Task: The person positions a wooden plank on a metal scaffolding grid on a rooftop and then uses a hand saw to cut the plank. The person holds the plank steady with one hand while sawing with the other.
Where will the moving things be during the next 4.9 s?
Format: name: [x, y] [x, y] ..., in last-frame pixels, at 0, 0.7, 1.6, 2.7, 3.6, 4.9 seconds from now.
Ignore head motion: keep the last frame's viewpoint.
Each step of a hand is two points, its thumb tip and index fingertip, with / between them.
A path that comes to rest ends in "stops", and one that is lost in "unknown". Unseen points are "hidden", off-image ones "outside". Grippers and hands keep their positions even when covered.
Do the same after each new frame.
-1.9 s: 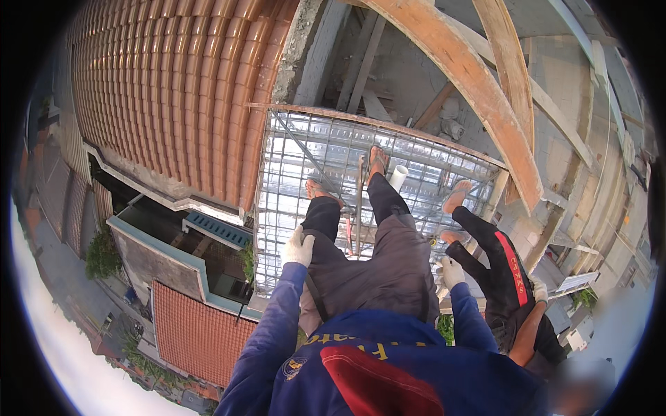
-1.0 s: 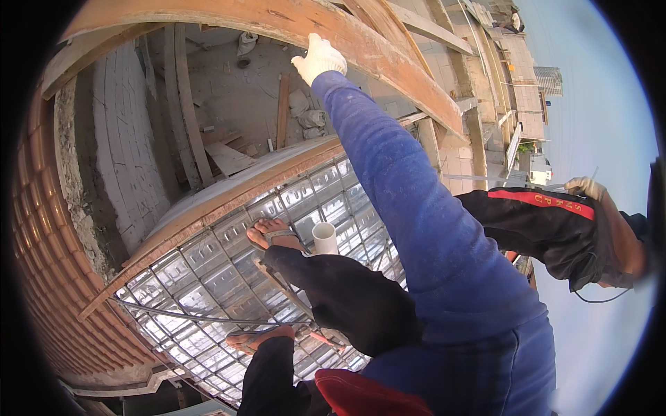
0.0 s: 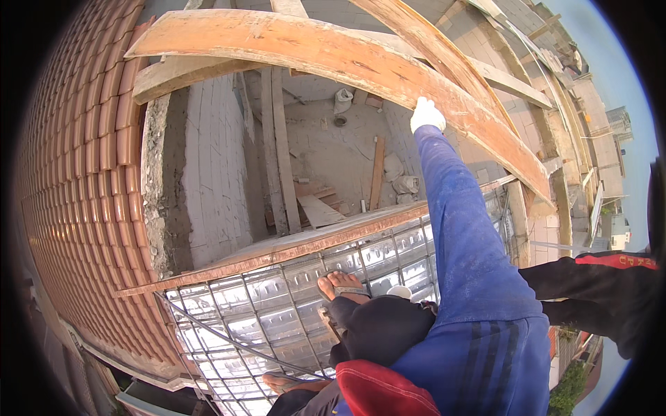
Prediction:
long wooden plank with one orange and one grey face: [375, 67] [356, 52] [162, 151] outside [184, 317] outside
left hand: outside outside/[171, 413] unknown
right hand: [418, 108]/[419, 103] [437, 99]/[435, 82] [302, 115]/[322, 65] outside outside [160, 361]/[138, 346]

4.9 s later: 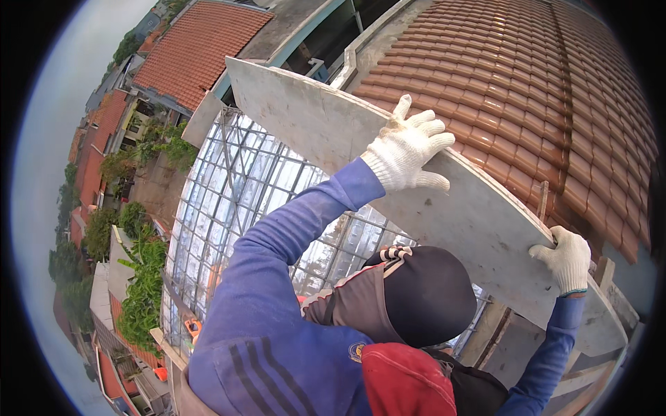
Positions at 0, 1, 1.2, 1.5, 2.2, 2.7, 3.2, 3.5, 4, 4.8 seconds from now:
long wooden plank with one orange and one grey face: [458, 208] [446, 208] [445, 208] [446, 212] [442, 220] [447, 222] [448, 222] [416, 200] [389, 191] [374, 215]
left hand: [444, 186]/[450, 136] [465, 188]/[453, 150] [463, 188]/[451, 150] [463, 190]/[450, 152] [444, 219]/[440, 176] [447, 212]/[443, 171] [447, 207]/[440, 158] [321, 199]/[292, 188] [287, 245]/[268, 259] [286, 244]/[266, 260]
right hand: [536, 254]/[551, 240] [536, 252]/[551, 239] [535, 252]/[550, 240] [534, 255]/[549, 245] [522, 284]/[540, 274] [523, 277]/[544, 271] [524, 275]/[544, 269] [520, 278]/[543, 274] [520, 300]/[541, 295] [517, 320]/[531, 303]

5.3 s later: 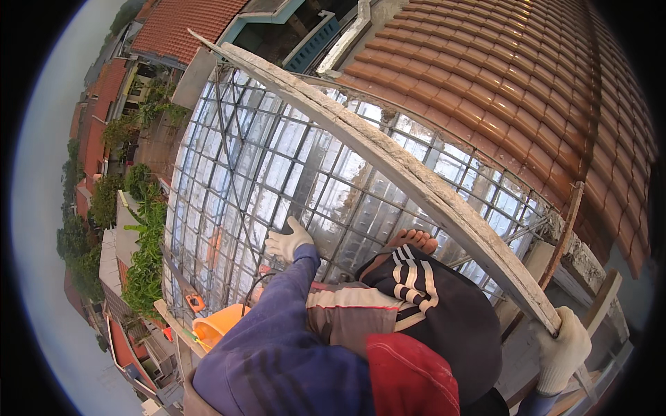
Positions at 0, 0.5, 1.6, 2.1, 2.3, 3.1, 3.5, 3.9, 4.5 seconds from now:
long wooden plank with one orange and one grey face: [416, 182] [420, 161] [400, 177] [400, 157] [391, 144] [417, 34] [407, 11] [368, 2] [322, 56]
left hand: [291, 218]/[269, 234] [294, 217]/[273, 232] [295, 216]/[274, 231] [297, 219]/[274, 233] [299, 220]/[276, 234] [288, 193]/[263, 192] stops
right hand: [539, 327]/[558, 325] [541, 319]/[564, 317] [512, 312]/[531, 303] [518, 298]/[543, 298] [517, 294]/[539, 283] [571, 241]/[586, 229] [556, 175]/[565, 159] [508, 86]/[511, 83] [379, 67]/[408, 67]

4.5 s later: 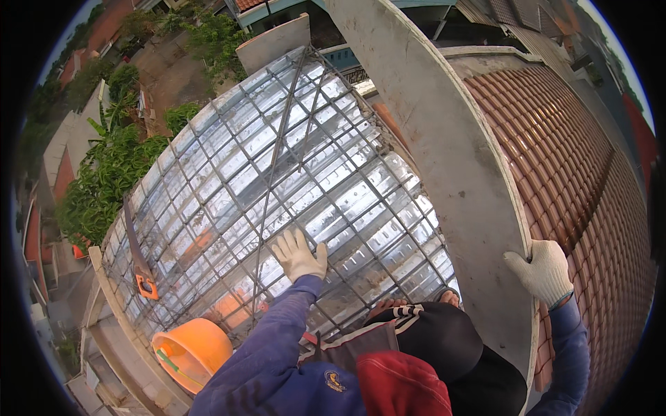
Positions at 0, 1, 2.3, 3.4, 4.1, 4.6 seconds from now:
long wooden plank with one orange and one grey face: [468, 187] [460, 185] [490, 328] [459, 191] [457, 189] [457, 184]
left hand: [320, 245]/[295, 229] [315, 244]/[291, 229] [336, 243]/[324, 221] [317, 245]/[294, 229] stops
right hand: [512, 258]/[519, 262] [497, 244]/[506, 246] [471, 256]/[476, 251] [491, 251]/[507, 259] stops

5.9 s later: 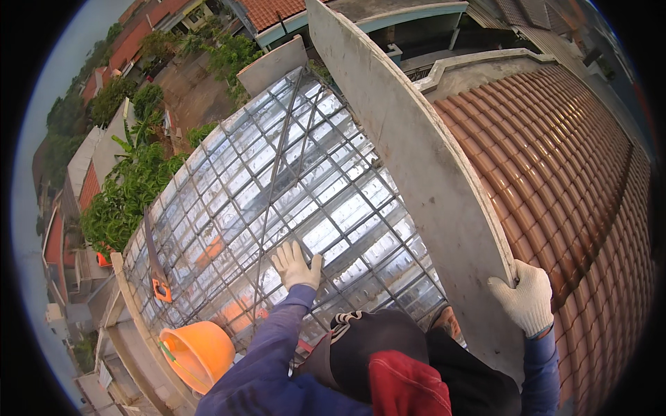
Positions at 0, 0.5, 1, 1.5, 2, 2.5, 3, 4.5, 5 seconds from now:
long wooden plank with one orange and one grey face: [447, 203] [451, 200] [450, 202] [528, 151] [476, 153] [472, 191] [474, 214] [497, 252] [478, 228]
left hand: [318, 258]/[294, 242] [323, 294]/[301, 276] [322, 294]/[303, 276] [322, 293]/[302, 276] [322, 294]/[303, 276] [319, 295]/[302, 276] [317, 294]/[301, 275] [319, 280]/[307, 257] [319, 286]/[306, 263]
right hand: [497, 282]/[505, 280] [497, 280]/[511, 282] [497, 282]/[503, 273] [550, 145]/[556, 142] [495, 162]/[502, 158] [495, 217]/[506, 216] [505, 244]/[511, 242] [486, 240]/[490, 233] [469, 210]/[472, 203]

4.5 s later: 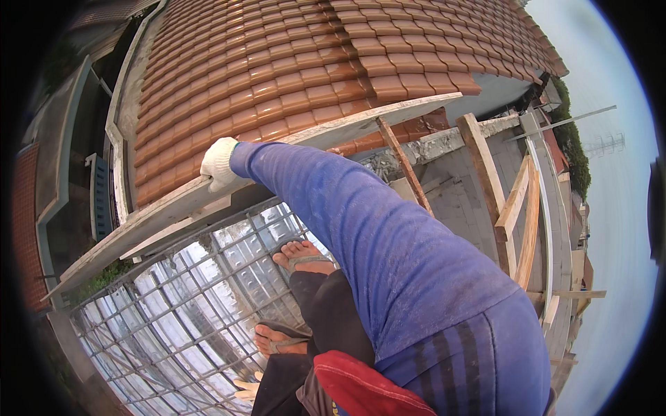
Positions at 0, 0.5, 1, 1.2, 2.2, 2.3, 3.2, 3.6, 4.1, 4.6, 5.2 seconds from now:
long wooden plank with one orange and one grey face: [234, 175] [203, 196] [186, 213] [185, 218] [146, 235] [146, 233] [128, 250] [182, 222] [184, 229] [172, 237] [157, 239]
left hand: [249, 358]/[226, 365] [255, 358]/[233, 366] [256, 374]/[236, 383] [236, 373]/[217, 389] [263, 365]/[241, 384] [263, 366]/[241, 385] [185, 374]/[185, 372] [130, 279]/[110, 243] [123, 277]/[115, 267] [117, 288]/[108, 270] [120, 279]/[117, 269]
right hand: [215, 191]/[212, 180] [179, 208]/[177, 198] [162, 224]/[163, 210] [154, 228]/[156, 213] [138, 235]/[138, 223] [137, 235]/[137, 222] [130, 251]/[137, 235] [135, 267]/[136, 253] [198, 238]/[199, 219] [184, 243]/[182, 229] [173, 243]/[172, 230]

